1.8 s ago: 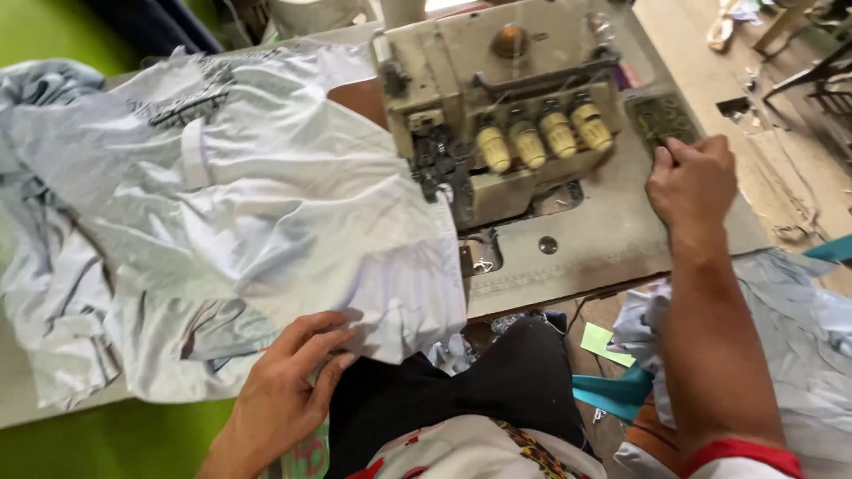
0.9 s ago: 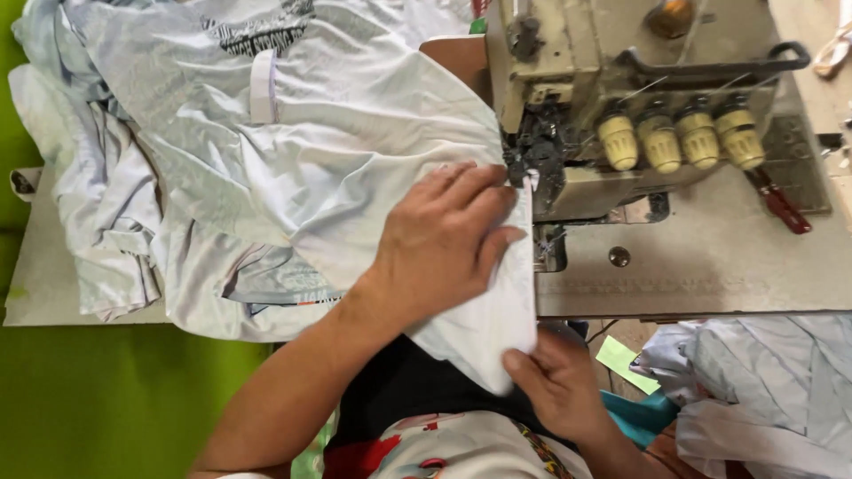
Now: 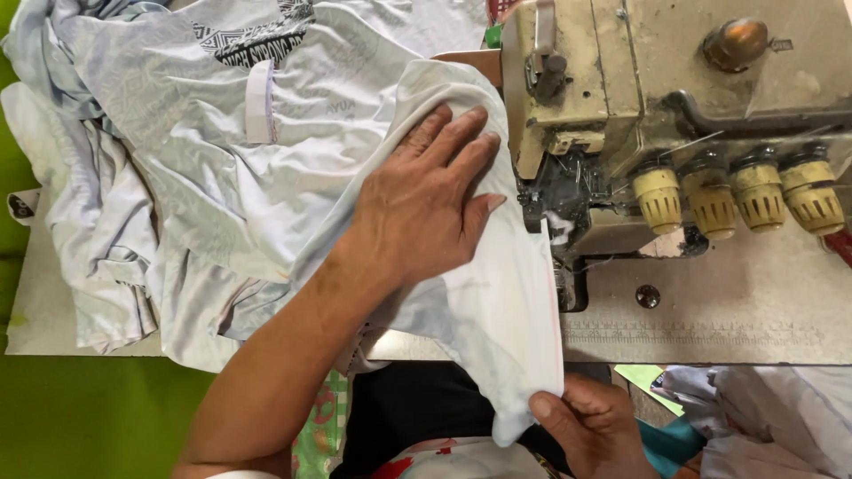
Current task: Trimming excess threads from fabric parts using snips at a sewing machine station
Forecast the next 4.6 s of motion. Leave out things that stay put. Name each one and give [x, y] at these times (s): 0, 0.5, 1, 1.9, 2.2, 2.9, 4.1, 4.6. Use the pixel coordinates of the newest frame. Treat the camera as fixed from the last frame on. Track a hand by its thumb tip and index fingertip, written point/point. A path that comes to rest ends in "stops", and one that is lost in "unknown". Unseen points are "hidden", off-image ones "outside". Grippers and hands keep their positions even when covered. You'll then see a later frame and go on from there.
large white fabric piece: [486, 273] [478, 225] [464, 172] [450, 147] stops
pale blue patterned fabric piece: hidden hidden [522, 355] [497, 356] [459, 322] [473, 310] [505, 331] [505, 285]
left hand: [502, 194]/[494, 134] [480, 99]/[473, 43] [449, 27]/[441, 56] [439, 341]/[445, 348] [387, 182]/[385, 198] [433, 235]/[428, 247] [504, 296]/[525, 258] [497, 229]/[516, 191]
right hand: [535, 397]/[511, 394] [530, 358]/[507, 366] [541, 306]/[512, 304] [575, 337]/[509, 289] [574, 423]/[597, 329] [525, 297]/[506, 288] [545, 366]/[533, 358] [540, 360]/[522, 353]

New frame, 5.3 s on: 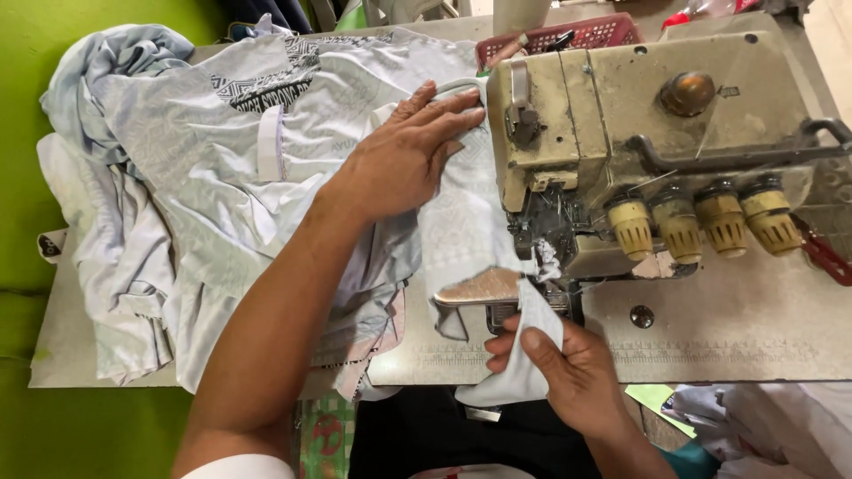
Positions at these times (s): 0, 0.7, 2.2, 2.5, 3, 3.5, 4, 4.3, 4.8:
pale blue patterned fabric piece: [463, 220] [451, 180] [451, 180] [451, 180] [451, 180] [451, 180] hidden hidden hidden
pale blue patterned fabric piece: [523, 353] [484, 360] [491, 337] [502, 347] [498, 324] [483, 270] [452, 190] stops
pale blue patterned fabric piece: hidden hidden hidden hidden hidden [533, 385] [517, 348] [520, 342] [502, 394]
left hand: [457, 136]/[486, 110] [405, 335]/[393, 341] [483, 308]/[506, 281] [486, 330]/[514, 295] [493, 284]/[508, 249] [487, 204]/[496, 168] [449, 147]/[451, 124] [460, 373]/[472, 352] [488, 378]/[497, 387]
right hand: [526, 333]/[504, 325] [609, 371]/[575, 308] [509, 361]/[526, 384] [527, 395]/[512, 398] [532, 383]/[506, 402] [530, 355]/[504, 346] [510, 340]/[492, 333] [561, 355]/[570, 309] [528, 338]/[504, 334]

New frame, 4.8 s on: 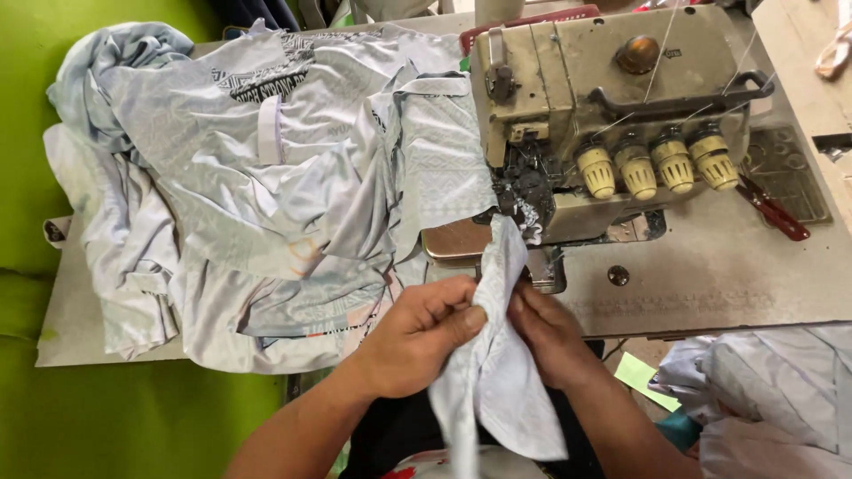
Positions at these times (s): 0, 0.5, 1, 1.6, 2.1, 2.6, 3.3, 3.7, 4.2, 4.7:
pale blue patterned fabric piece: [495, 339] [499, 275] [449, 273] [472, 283] [483, 271] [470, 229] [438, 163] stops
pale blue patterned fabric piece: hidden hidden hidden hidden hidden [501, 300] [478, 306] [460, 279] [447, 272] [485, 272]
left hand: [482, 312]/[490, 323] [506, 363]/[490, 296] [378, 219]/[402, 190] [488, 271]/[506, 238] [468, 241]/[497, 210] [466, 173]/[481, 145] [456, 242]/[458, 206] [450, 315]/[457, 307] [408, 193]/[427, 181] [469, 266]/[499, 236]
right hand: [519, 300]/[497, 300] [540, 312]/[476, 287] [514, 317]/[512, 276] [512, 324]/[502, 337] [521, 332]/[500, 353] [513, 299]/[493, 298] [517, 300]/[516, 300] [496, 314]/[484, 290] [512, 289]/[505, 297] [515, 318]/[507, 335]

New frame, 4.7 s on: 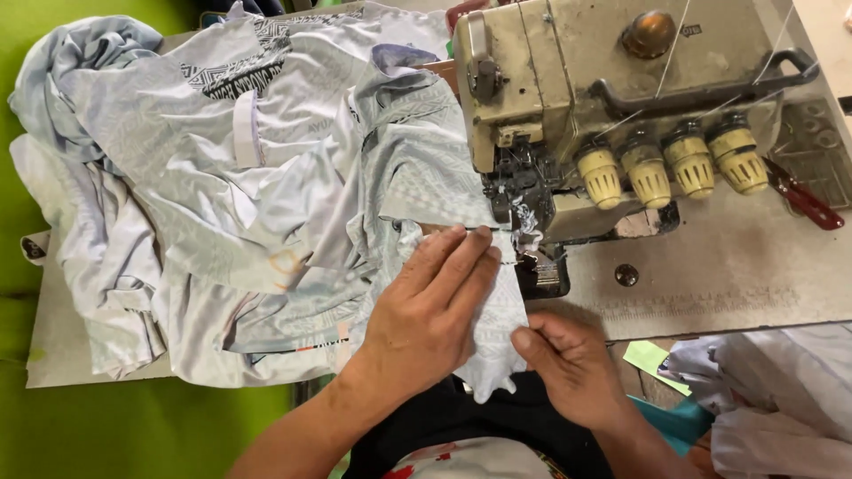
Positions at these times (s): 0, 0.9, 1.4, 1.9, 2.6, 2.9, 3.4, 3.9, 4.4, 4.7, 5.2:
pale blue patterned fabric piece: [477, 313] [467, 234] [427, 185] [420, 149] [420, 149] [420, 149] [420, 149] [420, 149] hidden hidden hidden
pale blue patterned fabric piece: hidden hidden [492, 317] [475, 306] [452, 310] [468, 320] [474, 268] [449, 209] [413, 177] stops
pale blue patterned fabric piece: hidden hidden hidden hidden hidden hidden hidden [500, 331] [498, 284] [470, 353] [426, 315]
left hand: [463, 288]/[495, 252] [455, 202]/[477, 164] [433, 129]/[456, 94] [508, 343]/[515, 338] [422, 261]/[439, 202] [462, 290]/[495, 255] [459, 245]/[487, 206] [460, 168]/[474, 130] [515, 323]/[507, 325] [424, 354]/[448, 351] [341, 244]/[363, 243]
right hand: [518, 332]/[510, 349] [511, 320]/[493, 330] [506, 299]/[486, 296] [566, 300]/[481, 284] [508, 312]/[502, 315] [529, 333]/[514, 334] [521, 326]/[508, 323] [515, 305]/[494, 298] [542, 291]/[493, 286] [598, 331]/[556, 285] [521, 296]/[509, 252]

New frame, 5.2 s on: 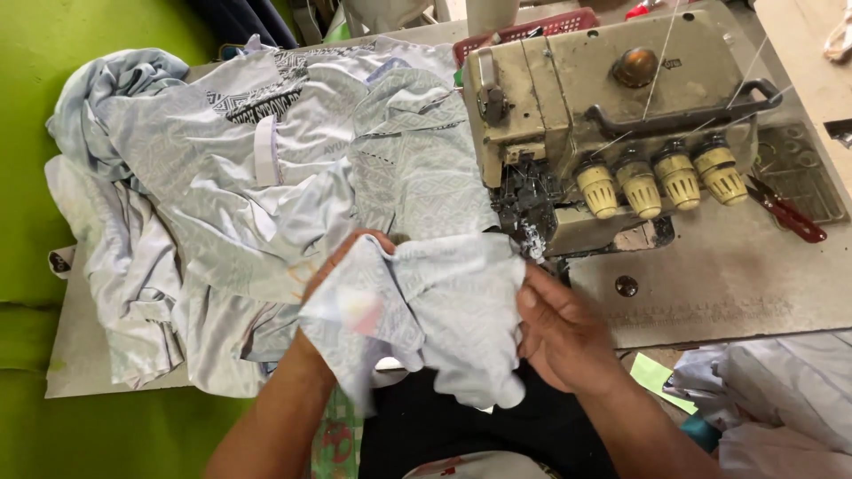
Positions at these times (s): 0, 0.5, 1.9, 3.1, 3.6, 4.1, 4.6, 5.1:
pale blue patterned fabric piece: [439, 306] [449, 303] [472, 248] [429, 167] stops
pale blue patterned fabric piece: hidden hidden hidden [477, 347] [443, 317] [470, 288] [473, 288] [470, 272]
left hand: [356, 248]/[376, 248] [416, 249]/[429, 238] [449, 238]/[484, 192] [440, 343]/[461, 344] [386, 250]/[401, 251] [467, 257]/[486, 244] [463, 268]/[494, 256] [460, 261]/[489, 230]
right hand: [524, 299]/[512, 259] [504, 322]/[535, 258] [522, 330]/[504, 337] [520, 303]/[497, 305] [522, 295]/[508, 292] [508, 317]/[509, 310] [518, 322]/[509, 323] [522, 324]/[515, 316]

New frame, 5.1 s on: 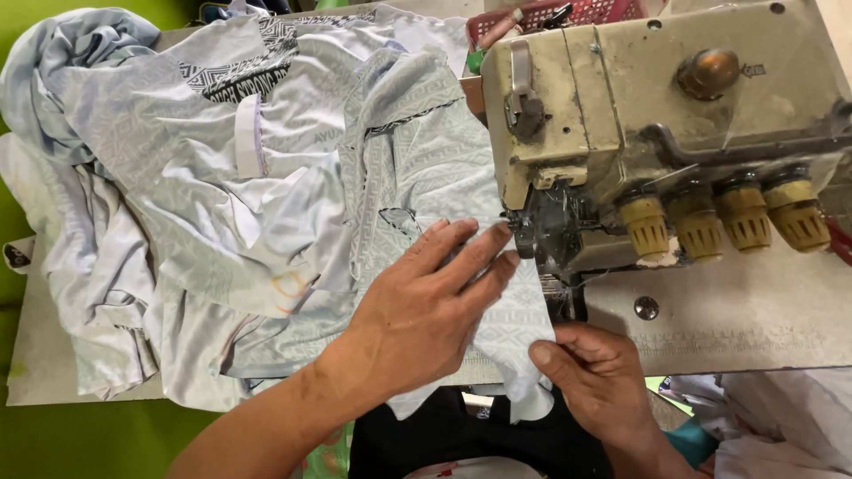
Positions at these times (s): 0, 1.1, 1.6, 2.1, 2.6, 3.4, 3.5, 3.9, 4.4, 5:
pale blue patterned fabric piece: [490, 319] [447, 196] [447, 196] [447, 196] [447, 196] [447, 196] [447, 196] [447, 196] hidden hidden
pale blue patterned fabric piece: hidden [520, 344] [501, 338] [469, 321] [477, 304] [498, 352] [501, 348] [496, 322] [467, 259] [451, 244]
left hand: [474, 293]/[510, 259] [491, 365]/[478, 331] [475, 351]/[465, 357] [454, 259]/[446, 278] [511, 302]/[521, 291] [505, 312]/[525, 295] [502, 311]/[524, 292] [462, 272]/[510, 248] [513, 253]/[519, 253] [476, 317]/[519, 282]
right hand: [535, 351]/[527, 342] [541, 321]/[538, 336] [534, 315]/[500, 317] [517, 336]/[505, 346] [510, 342]/[501, 341] [534, 364]/[530, 372] [536, 369]/[527, 370] [537, 355]/[529, 364] [531, 325]/[524, 337] [593, 325]/[575, 332]

